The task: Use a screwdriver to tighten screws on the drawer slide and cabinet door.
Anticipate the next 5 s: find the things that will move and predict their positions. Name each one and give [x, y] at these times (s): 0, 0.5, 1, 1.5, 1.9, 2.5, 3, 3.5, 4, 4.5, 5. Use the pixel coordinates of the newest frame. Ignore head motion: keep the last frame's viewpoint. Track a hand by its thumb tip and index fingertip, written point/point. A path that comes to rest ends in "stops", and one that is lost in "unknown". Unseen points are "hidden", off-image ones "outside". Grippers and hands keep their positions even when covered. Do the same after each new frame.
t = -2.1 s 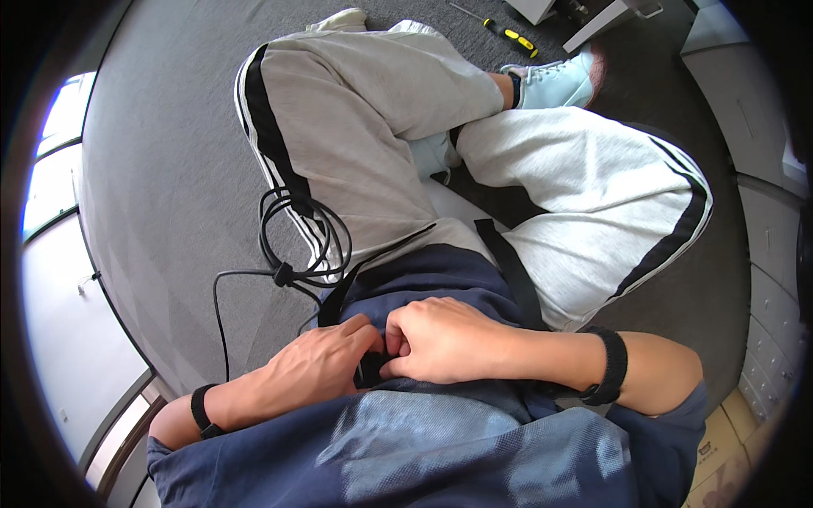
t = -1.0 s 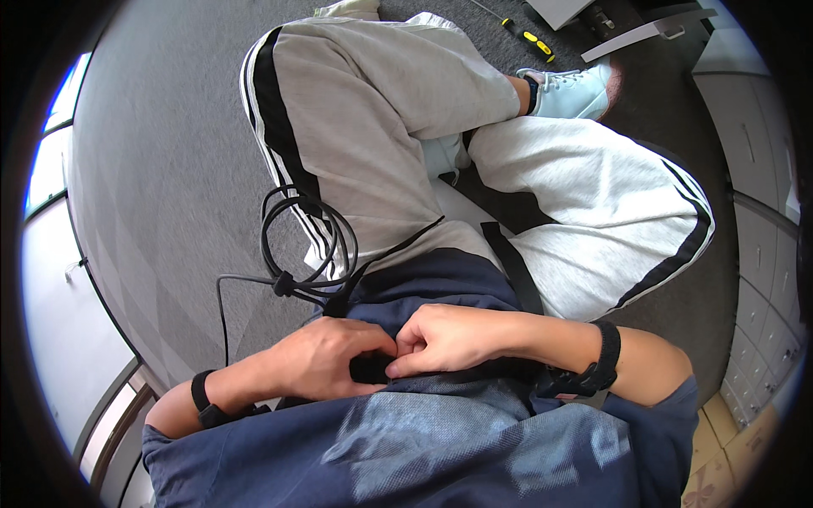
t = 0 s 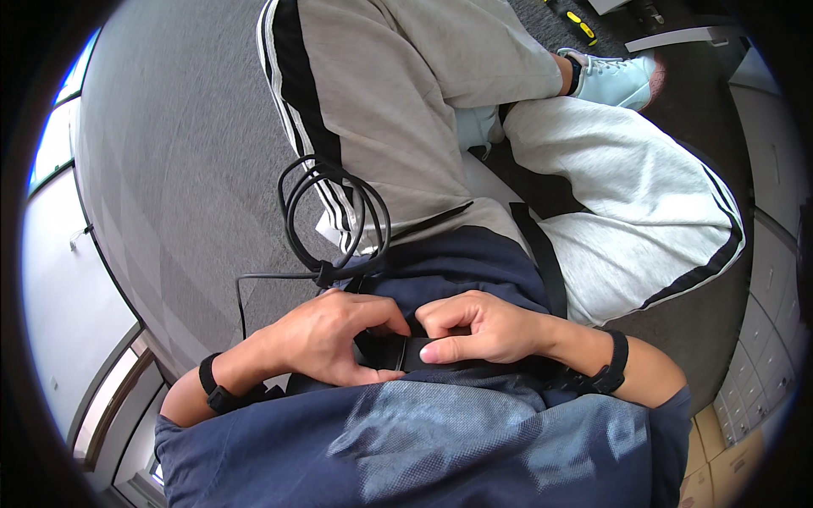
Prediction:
left hand: [397, 374]/[400, 331] [409, 373]/[412, 330] [407, 373]/[413, 335] [418, 372]/[418, 338] [442, 337]/[438, 344] [463, 364]/[426, 369] [529, 381]/[501, 382] [532, 389]/[516, 396] [510, 379]/[490, 383] [528, 309]/[513, 328] [527, 311]/[512, 327]
right hand: [422, 358]/[458, 345] [444, 379]/[455, 333] [445, 382]/[459, 339] [460, 387]/[481, 350] [465, 397]/[476, 354] [497, 379]/[501, 352] [534, 402]/[539, 384] [502, 416]/[508, 400] [515, 403]/[510, 411] [524, 390]/[541, 339] [550, 412]/[557, 391]

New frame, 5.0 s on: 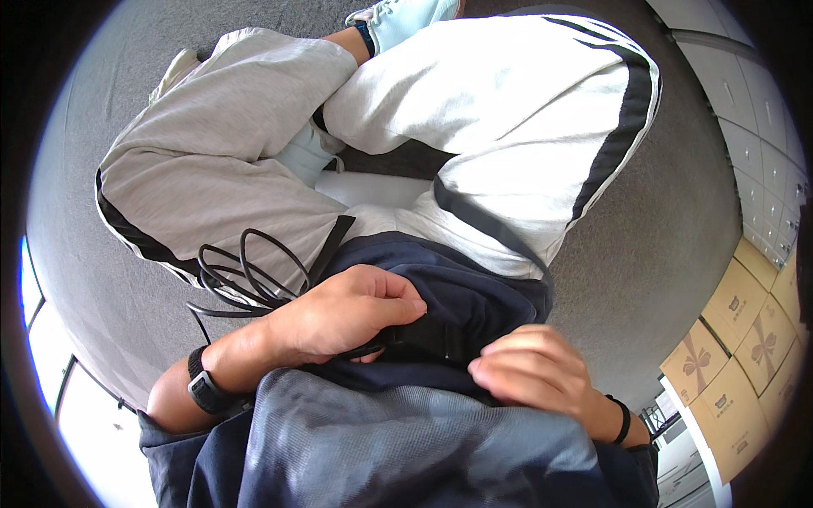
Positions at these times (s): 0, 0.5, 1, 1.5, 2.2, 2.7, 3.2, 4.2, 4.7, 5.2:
left hand: [423, 303]/[418, 326] [428, 313]/[423, 333] [429, 318]/[422, 336] [428, 321]/[420, 337] [438, 331]/[425, 345] [436, 332]/[425, 347] [436, 343]/[425, 355] [428, 327]/[420, 336] [427, 325]/[420, 333] [427, 334]/[418, 337]
right hand: [494, 395]/[483, 376] [476, 464]/[466, 430] [474, 379]/[464, 366] [459, 371]/[462, 329] [461, 377]/[469, 338] [461, 381]/[475, 341] [486, 390]/[500, 350] [448, 373]/[455, 334] [453, 372]/[458, 350] [421, 372]/[463, 367]

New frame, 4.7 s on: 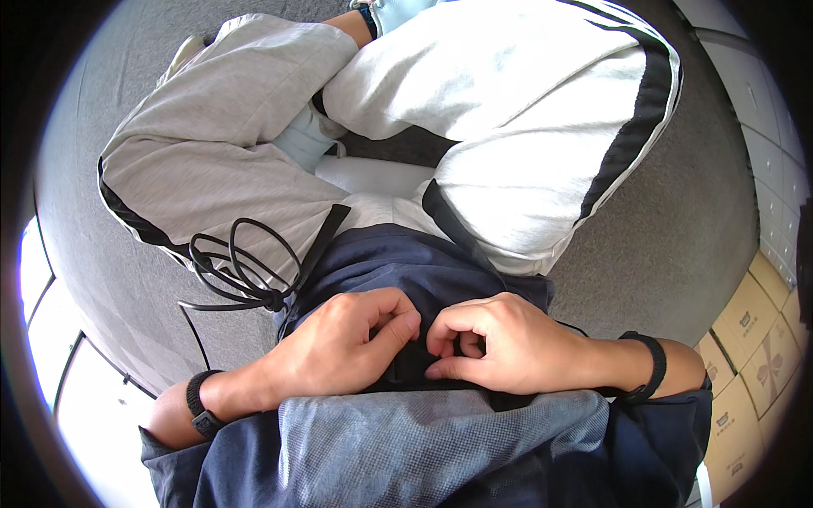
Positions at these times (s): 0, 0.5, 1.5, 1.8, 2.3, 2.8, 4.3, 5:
left hand: [414, 321]/[408, 329] [413, 330]/[405, 333] [445, 398]/[437, 355] [465, 385]/[447, 360] [481, 389]/[460, 338] [474, 374]/[454, 341] [485, 356]/[484, 343] [497, 348]/[486, 340]
right hand: [438, 373]/[447, 350] [403, 370]/[450, 368] [453, 378]/[468, 377] [465, 371]/[470, 370] [476, 358]/[488, 359] [483, 347]/[483, 342] [517, 356]/[514, 374] [503, 361]/[507, 373]

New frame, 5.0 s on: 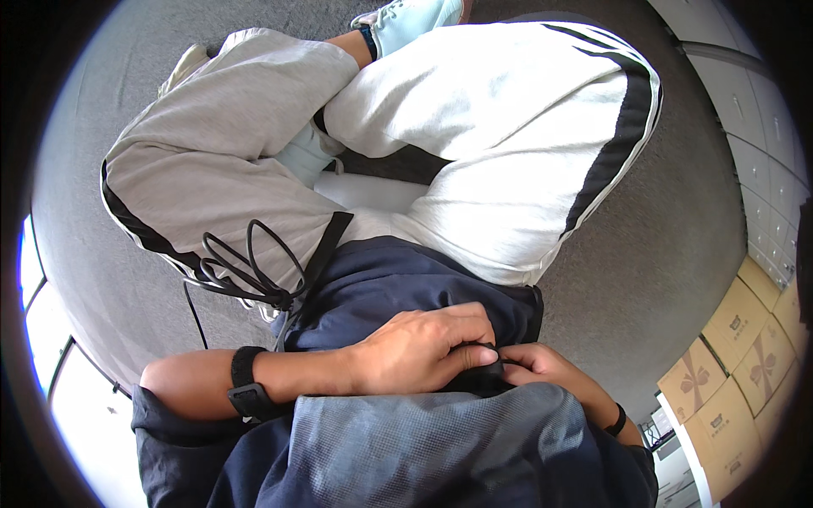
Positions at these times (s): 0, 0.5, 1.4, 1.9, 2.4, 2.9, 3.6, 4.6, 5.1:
left hand: [489, 354]/[479, 347] [495, 357]/[488, 352] [489, 372]/[474, 358] [491, 364]/[468, 333] [463, 363]/[458, 353] [467, 366]/[473, 353] [462, 363]/[464, 351] [466, 362]/[472, 350] [452, 366]/[458, 344]
right hand: [495, 368]/[498, 379] [487, 373]/[473, 371] [477, 373]/[465, 370] [484, 366]/[472, 368] [477, 363]/[467, 367] [504, 373]/[505, 382] [479, 366]/[467, 369] [530, 375]/[549, 382] [547, 361]/[570, 367]

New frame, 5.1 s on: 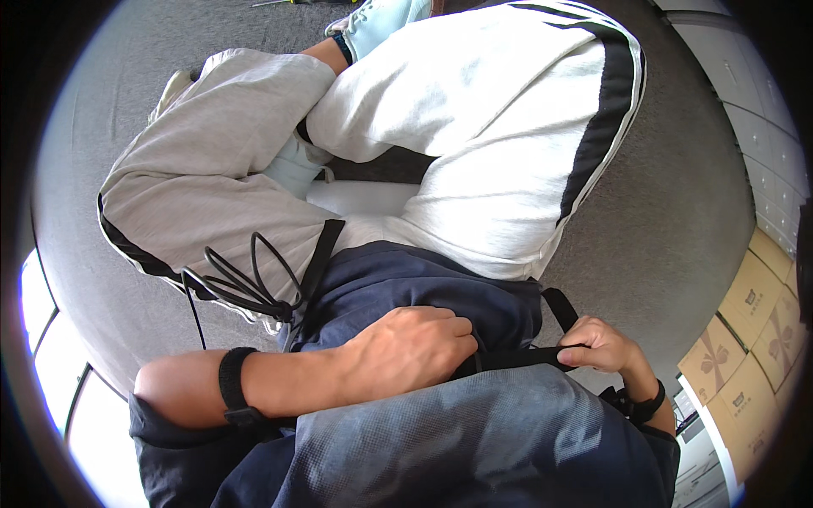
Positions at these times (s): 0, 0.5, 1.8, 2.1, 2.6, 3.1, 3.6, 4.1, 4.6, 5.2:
left hand: [454, 368]/[460, 345] [459, 483]/[512, 445] [405, 399]/[396, 368] [406, 401]/[399, 370] [406, 391]/[410, 356] [290, 261]/[303, 228] unknown
right hand: [555, 355]/[581, 360] [544, 359]/[565, 361] [441, 397]/[444, 356] [462, 381]/[448, 352] [480, 362]/[456, 353] unknown

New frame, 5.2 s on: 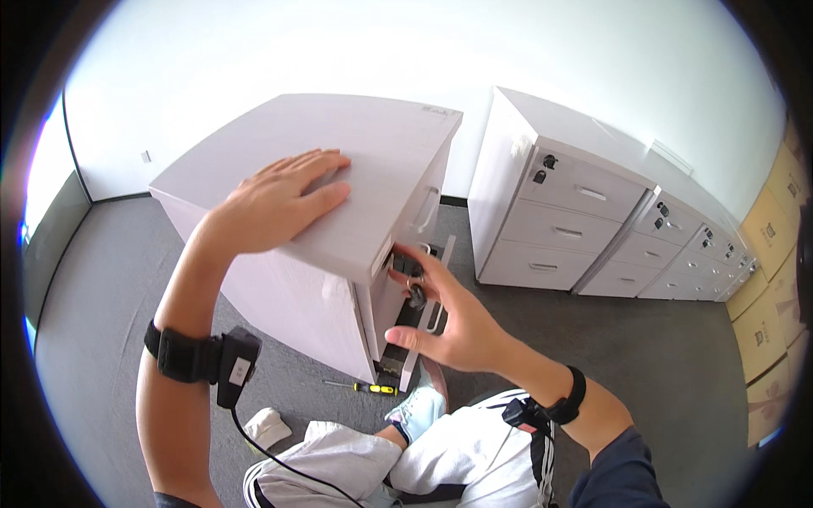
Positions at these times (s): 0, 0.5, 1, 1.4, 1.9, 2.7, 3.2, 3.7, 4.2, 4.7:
plain grey drawer with handle: [409, 353] [409, 353] [409, 353] [409, 353] [386, 339] [409, 312] [399, 319] stops
bunch of black-headed keys: [413, 290] [413, 290] [413, 290] [413, 290] [413, 290] [413, 290] [413, 290] [409, 280] [414, 264] [414, 266]
left hand: [338, 183]/[331, 159] [356, 173]/[349, 151] [355, 175]/[351, 151] [355, 180]/[346, 153] [361, 179]/[347, 151] [343, 172]/[321, 154] [343, 174]/[323, 154] [348, 174]/[327, 156] stops
right hand: [393, 334]/[411, 238] [781, 298]/[776, 283] unknown

